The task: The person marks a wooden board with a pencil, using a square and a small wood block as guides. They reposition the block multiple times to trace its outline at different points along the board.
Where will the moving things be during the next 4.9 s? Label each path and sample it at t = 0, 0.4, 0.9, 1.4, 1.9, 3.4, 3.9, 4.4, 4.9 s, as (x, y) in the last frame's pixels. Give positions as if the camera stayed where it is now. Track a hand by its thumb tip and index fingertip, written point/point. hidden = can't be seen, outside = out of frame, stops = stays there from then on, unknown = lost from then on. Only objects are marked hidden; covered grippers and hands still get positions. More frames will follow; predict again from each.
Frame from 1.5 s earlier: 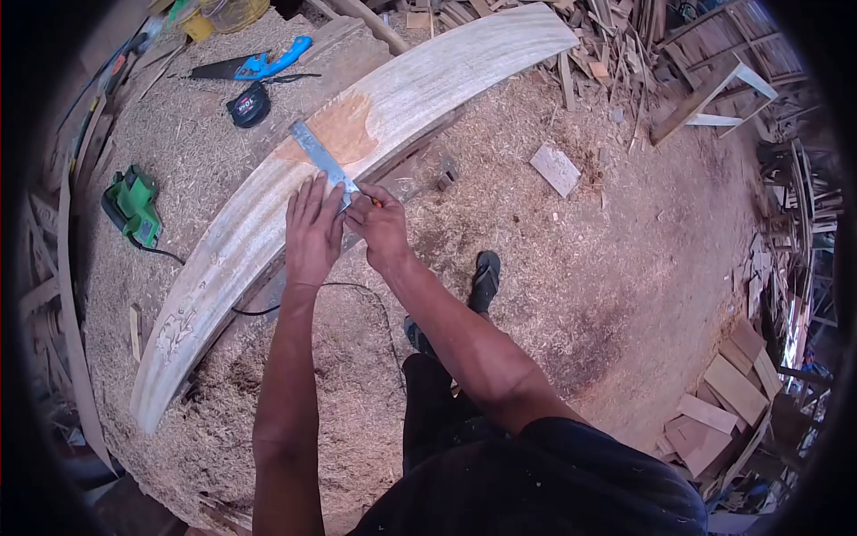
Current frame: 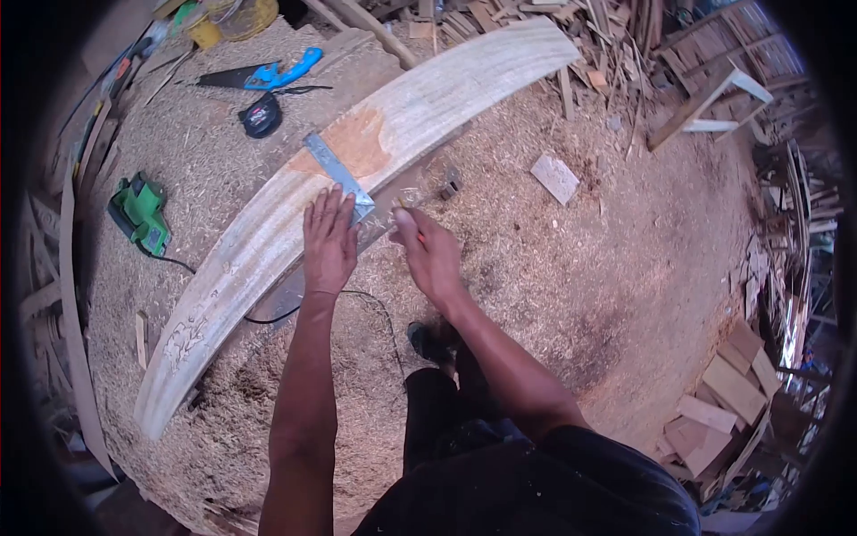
metal try square: (340, 177) (338, 173) (338, 181) (243, 293) (227, 288) (240, 293) (232, 284) (234, 282) (209, 350)
yellow pencil: (416, 233) (367, 178) (403, 268) (335, 345) (280, 341) (283, 336) (258, 322) (281, 346) (245, 305)
left hand: (353, 223)/(351, 193) (353, 226)/(350, 192) (348, 242)/(348, 205) (267, 344)/(262, 313) (249, 331)/(246, 308) (250, 325)/(246, 303) (249, 328)/(246, 304) (252, 332)/(248, 304) (227, 368)/(222, 364)
right hand: (401, 214)/(398, 211) (377, 186)/(372, 173) (414, 273)/(411, 268) (305, 322)/(307, 328) (254, 315)/(254, 310) (257, 309)/(259, 305) (252, 318)/(259, 307) (272, 344)/(280, 338) (254, 332)/(247, 320)

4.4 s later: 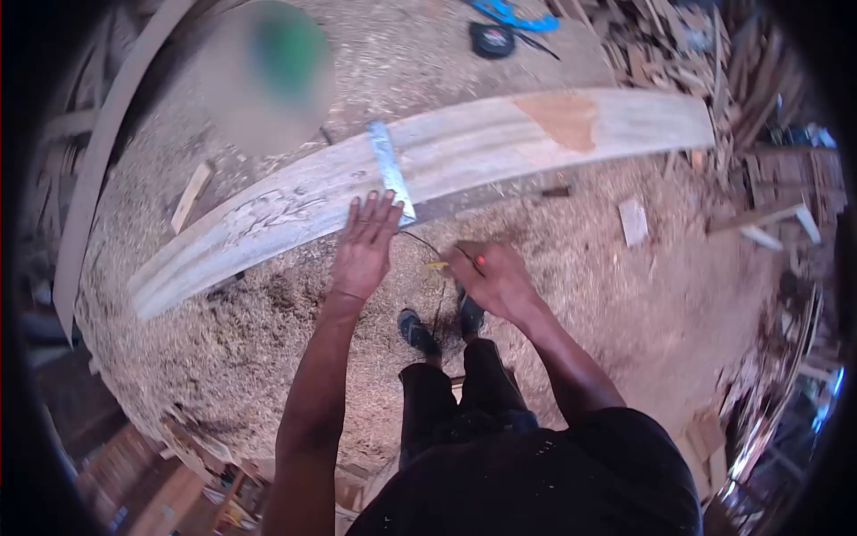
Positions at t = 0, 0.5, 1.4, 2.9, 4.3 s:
metal try square: (391, 174) (311, 235) (278, 240) (254, 259) (191, 273)
yellow pencil: (453, 264) (438, 202) (239, 188) (219, 254) (147, 260)
left hand: (380, 236)/(400, 204) (326, 266)/(318, 259) (286, 257)/(287, 254) (269, 265)/(276, 259) (199, 296)/(205, 289)
right hand: (450, 257)/(447, 255) (428, 236)/(415, 220) (271, 215)/(246, 224) (214, 253)/(218, 256) (153, 264)/(154, 263)

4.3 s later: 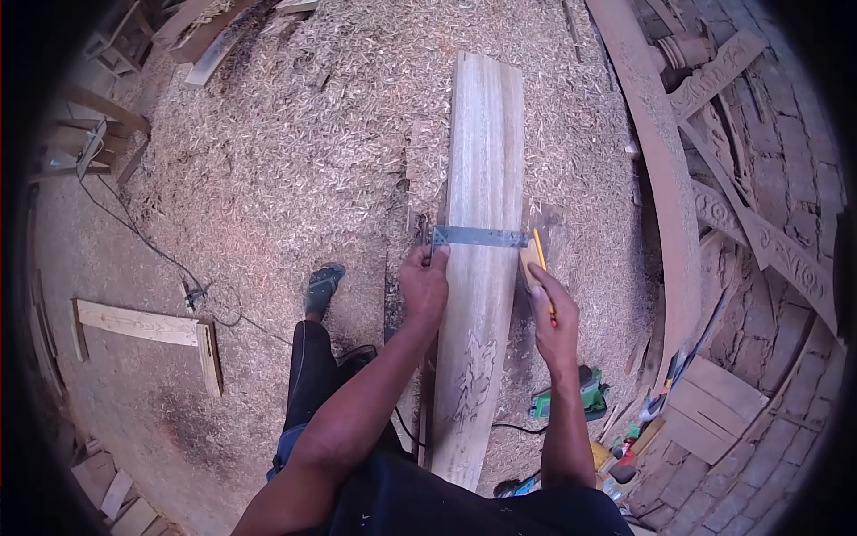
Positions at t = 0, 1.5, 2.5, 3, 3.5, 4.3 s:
metal try square: (471, 237) (457, 230) (467, 229) (550, 191) (572, 194) (572, 194)
yellow pencil: (545, 273) (493, 190) (517, 204) (530, 364) (485, 461) (463, 435)
small wood block: (532, 265) (532, 265) (532, 265) (532, 265) (535, 285) (463, 399)
left hand: (444, 249)/(444, 255) (446, 230)/(445, 240) (444, 230)/(441, 248) (543, 196)/(533, 208) (519, 265)/(548, 259) (448, 370)/(497, 373)
right hand: (535, 289)/(533, 267) (472, 229)/(474, 204) (540, 205)/(524, 204) (518, 384)/(513, 377) (490, 446)/(483, 439) (440, 430)/(473, 427)

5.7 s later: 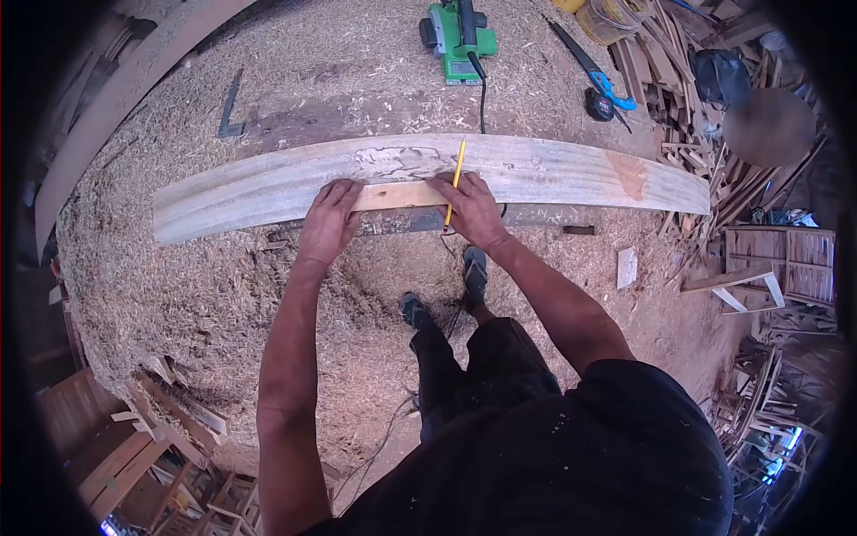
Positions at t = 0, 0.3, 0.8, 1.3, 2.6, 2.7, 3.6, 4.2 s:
yellow pencil: (455, 185) (455, 182) (454, 185) (459, 184) (458, 181) (458, 180) (441, 160) (430, 164)
left hand: (357, 215)/(360, 180) (352, 213)/(360, 178) (366, 218)/(370, 183) (364, 222)/(367, 184) (356, 222)/(359, 189) (359, 223)/(358, 189) (383, 216)/(361, 186) (386, 216)/(359, 188)
right hand: (442, 212)/(431, 180) (443, 212)/(430, 181) (447, 210)/(432, 179) (452, 209)/(436, 180) (445, 209)/(430, 188) (445, 210)/(430, 188) (435, 156)/(422, 150) (426, 164)/(414, 162)

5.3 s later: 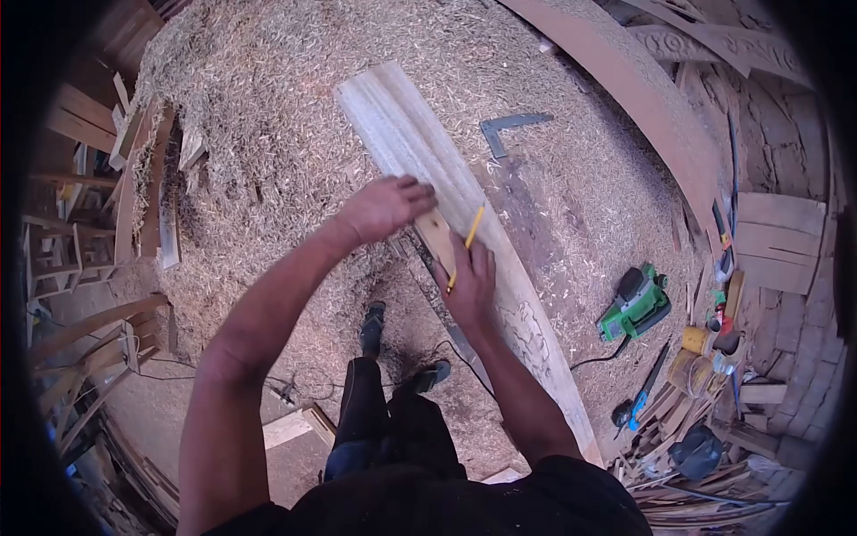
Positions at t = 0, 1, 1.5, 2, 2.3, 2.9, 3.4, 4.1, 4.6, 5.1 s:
yellow pencil: (466, 247) (462, 249) (463, 249) (462, 248) (461, 250) (462, 218) (478, 232) (423, 184) (370, 106) (369, 107)
small wood block: (437, 237) (427, 227) (426, 223) (432, 223) (438, 229) (440, 234) (441, 231) (403, 186) (354, 103) (356, 105)
left hand: (408, 210)/(433, 194) (395, 199)/(423, 185) (397, 198)/(425, 183) (397, 208)/(420, 198) (411, 221)/(432, 205) (414, 228)/(433, 210) (414, 227)/(430, 208) (384, 187)/(399, 161) (346, 102)/(347, 104) (347, 105)/(340, 105)
right hand: (439, 266)/(457, 232) (437, 265)/(447, 232) (437, 265)/(448, 231) (438, 267)/(449, 234) (440, 268)/(453, 233) (461, 217)/(456, 203) (473, 229)/(467, 221) (405, 208)/(412, 177) (357, 129)/(358, 102) (352, 130)/(357, 104)

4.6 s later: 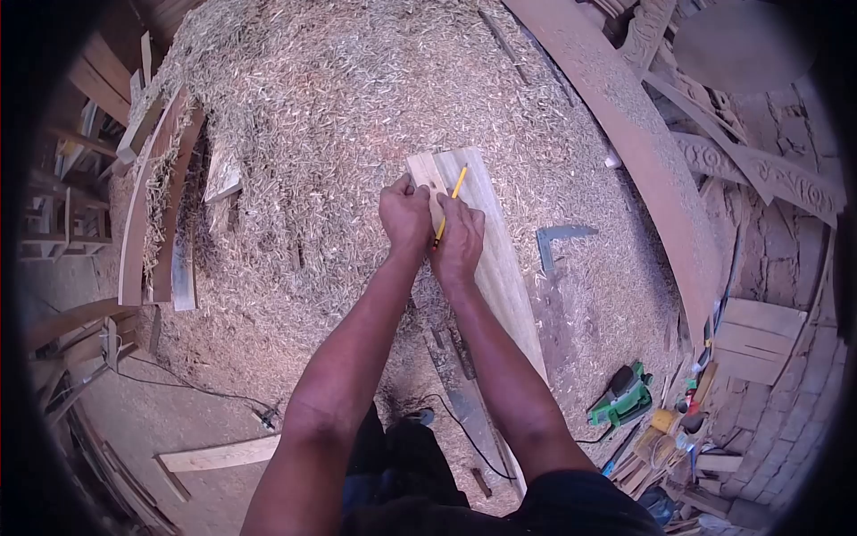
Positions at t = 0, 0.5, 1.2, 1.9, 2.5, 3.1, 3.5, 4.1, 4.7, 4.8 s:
yellow pencil: (451, 204) (449, 204) (456, 209) (480, 209) (487, 226) (610, 518) outside (553, 493) (544, 499) (544, 499)
small wood block: (433, 192) (432, 192) (431, 193) (426, 209) (426, 208) (384, 186) (533, 413) (541, 493) (533, 494) (534, 494)
left hand: (423, 187)/(421, 187) (422, 188)/(409, 180) (420, 186)/(404, 171) (426, 187)/(409, 170) (425, 185)/(416, 172) (417, 170)/(404, 171) (518, 423)/(537, 408) (527, 492)/(558, 487) (522, 489)/(544, 485) (523, 489)/(544, 485)
right hand: (430, 224)/(441, 196) (426, 224)/(438, 198) (441, 225)/(452, 201) (484, 209)/(475, 208) (489, 227)/(481, 222) (643, 526)/outside outside (529, 501)/(551, 493) (526, 504)/(542, 499) (526, 504)/(542, 499)

